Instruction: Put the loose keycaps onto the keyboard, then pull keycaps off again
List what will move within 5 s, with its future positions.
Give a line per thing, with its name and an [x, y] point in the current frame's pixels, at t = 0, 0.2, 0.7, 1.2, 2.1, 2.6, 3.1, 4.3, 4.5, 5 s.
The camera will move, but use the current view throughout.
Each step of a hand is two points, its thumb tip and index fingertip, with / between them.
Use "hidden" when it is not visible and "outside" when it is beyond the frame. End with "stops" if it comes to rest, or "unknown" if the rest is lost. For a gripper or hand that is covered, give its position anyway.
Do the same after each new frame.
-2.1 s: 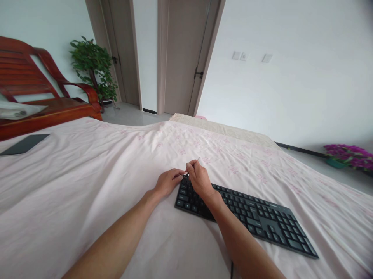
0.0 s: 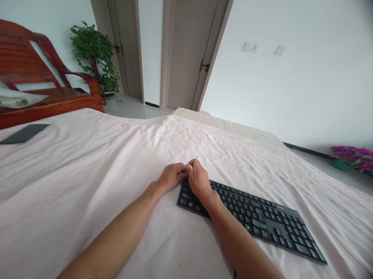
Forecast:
wire keycap puller: [192, 166] [192, 165] [194, 168] [200, 167] [208, 167] [203, 166] [198, 163] stops
black keycap: hidden hidden hidden hidden [187, 174] [187, 166] [188, 165] [192, 162] [189, 161] [189, 161]
left hand: [188, 174]/[187, 176] [189, 173]/[188, 175] [190, 172]/[187, 176] [190, 172]/[191, 171] [188, 172]/[189, 173] [186, 167]/[185, 164] [186, 167]/[183, 163] [184, 166]/[184, 161] [184, 166]/[185, 161] [184, 166]/[186, 164]
right hand: [189, 165]/[187, 168] [190, 164]/[188, 166] [192, 166]/[189, 169] [198, 165]/[193, 167] [211, 164]/[202, 165] [203, 163]/[196, 163] [190, 164]/[190, 168] [194, 162]/[193, 162] [192, 162]/[190, 161] [190, 162]/[190, 160]

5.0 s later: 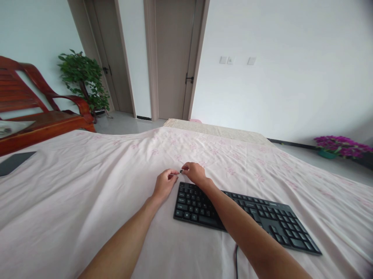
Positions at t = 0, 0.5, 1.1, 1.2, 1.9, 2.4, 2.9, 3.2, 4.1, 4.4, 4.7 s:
wire keycap puller: [192, 169] [191, 166] [203, 170] [202, 173] [199, 176] [194, 174] [195, 177] [199, 181] [204, 173] [200, 177] [199, 173]
left hand: [177, 176]/[179, 174] [177, 176]/[179, 174] [178, 178]/[181, 175] [179, 178]/[183, 177] [187, 185]/[190, 183] [190, 185]/[194, 182] [190, 185]/[195, 185] [189, 186]/[192, 187] [190, 183]/[192, 184] [188, 180]/[190, 180] [187, 180]/[188, 177]
right hand: [184, 172]/[183, 169] [184, 164]/[185, 168] [202, 160]/[195, 168] [201, 163]/[195, 170] [192, 172]/[192, 178] [187, 172]/[187, 175] [186, 175]/[187, 179] [188, 178]/[188, 180] [201, 168]/[196, 169] [195, 176]/[196, 183] [193, 179]/[192, 179]

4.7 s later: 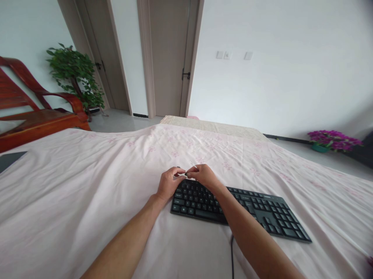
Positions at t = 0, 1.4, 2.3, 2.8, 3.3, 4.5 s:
wire keycap puller: [195, 169] [192, 165] [208, 174] [201, 175] [198, 171] [204, 171]
left hand: [183, 175]/[185, 172] [172, 172]/[175, 168] [183, 176]/[187, 174] [192, 182]/[194, 178] [192, 182]/[194, 179] [192, 182]/[194, 176]
right hand: [189, 175]/[189, 175] [184, 167]/[185, 165] [206, 166]/[204, 171] [194, 170]/[195, 173] [188, 170]/[189, 172] [201, 166]/[195, 166]

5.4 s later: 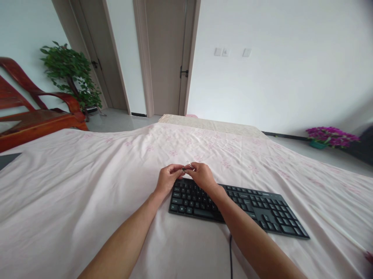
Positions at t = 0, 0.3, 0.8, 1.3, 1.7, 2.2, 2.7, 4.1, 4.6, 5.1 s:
wire keycap puller: [192, 167] [191, 166] [187, 167] [187, 165] [185, 166] [187, 165] [191, 162] [195, 167] [201, 169] [201, 169]
left hand: [183, 170]/[184, 167] [183, 170]/[182, 168] [182, 169]/[179, 165] [181, 168]/[179, 165] [183, 170]/[179, 165] [183, 170]/[181, 166] [184, 169]/[182, 164] [181, 168]/[181, 166] [171, 164]/[174, 163] [172, 164]/[174, 164]

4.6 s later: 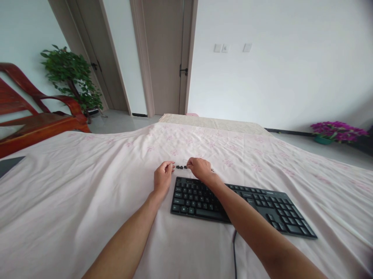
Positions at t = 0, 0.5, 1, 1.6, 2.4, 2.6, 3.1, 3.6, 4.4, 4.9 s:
wire keycap puller: [203, 168] [203, 169] [213, 163] [209, 173] [202, 169] [205, 173] [207, 173] [206, 167] [205, 172] [205, 169]
black keycap: hidden hidden hidden hidden hidden hidden [203, 178] [200, 176] [196, 175] [189, 169]
left hand: [172, 164]/[175, 163] [173, 164]/[175, 164] [180, 169]/[183, 168] [196, 178]/[199, 178] [198, 182]/[198, 180] [199, 181]/[198, 180] [197, 182]/[200, 178] [192, 169]/[194, 171] [170, 160]/[173, 163] [170, 161]/[173, 163]
right hand: [189, 165]/[189, 166] [189, 168]/[188, 167] [211, 150]/[206, 163] [207, 166]/[205, 173] [193, 167]/[194, 172] [196, 169]/[196, 175] [208, 164]/[202, 173] [202, 166]/[199, 168] [199, 172]/[199, 175] [192, 167]/[193, 168]

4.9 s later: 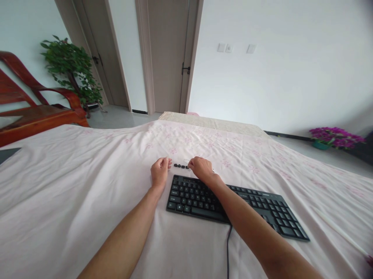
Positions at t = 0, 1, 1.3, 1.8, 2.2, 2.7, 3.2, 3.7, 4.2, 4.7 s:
wire keycap puller: [203, 168] [214, 165] [213, 172] [207, 171] [206, 170] [211, 176] [210, 175] [210, 173] [209, 172] [205, 168]
black keycap: hidden hidden hidden hidden hidden hidden [205, 178] [202, 176] [199, 174] [192, 168]
left hand: [168, 158]/[171, 161] [185, 164]/[188, 167] [196, 178]/[199, 177] [199, 182]/[200, 179] [200, 181]/[200, 179] [201, 180]/[201, 180] [200, 182]/[203, 177] [175, 160]/[176, 159] [169, 159]/[170, 159] [169, 160]/[170, 159]
right hand: [190, 166]/[191, 167] [214, 152]/[207, 165] [214, 159]/[208, 170] [199, 166]/[201, 171] [198, 166]/[199, 171] [199, 170]/[202, 179] [211, 163]/[206, 175] [203, 172]/[201, 174] [203, 175]/[201, 174] [195, 169]/[195, 168]

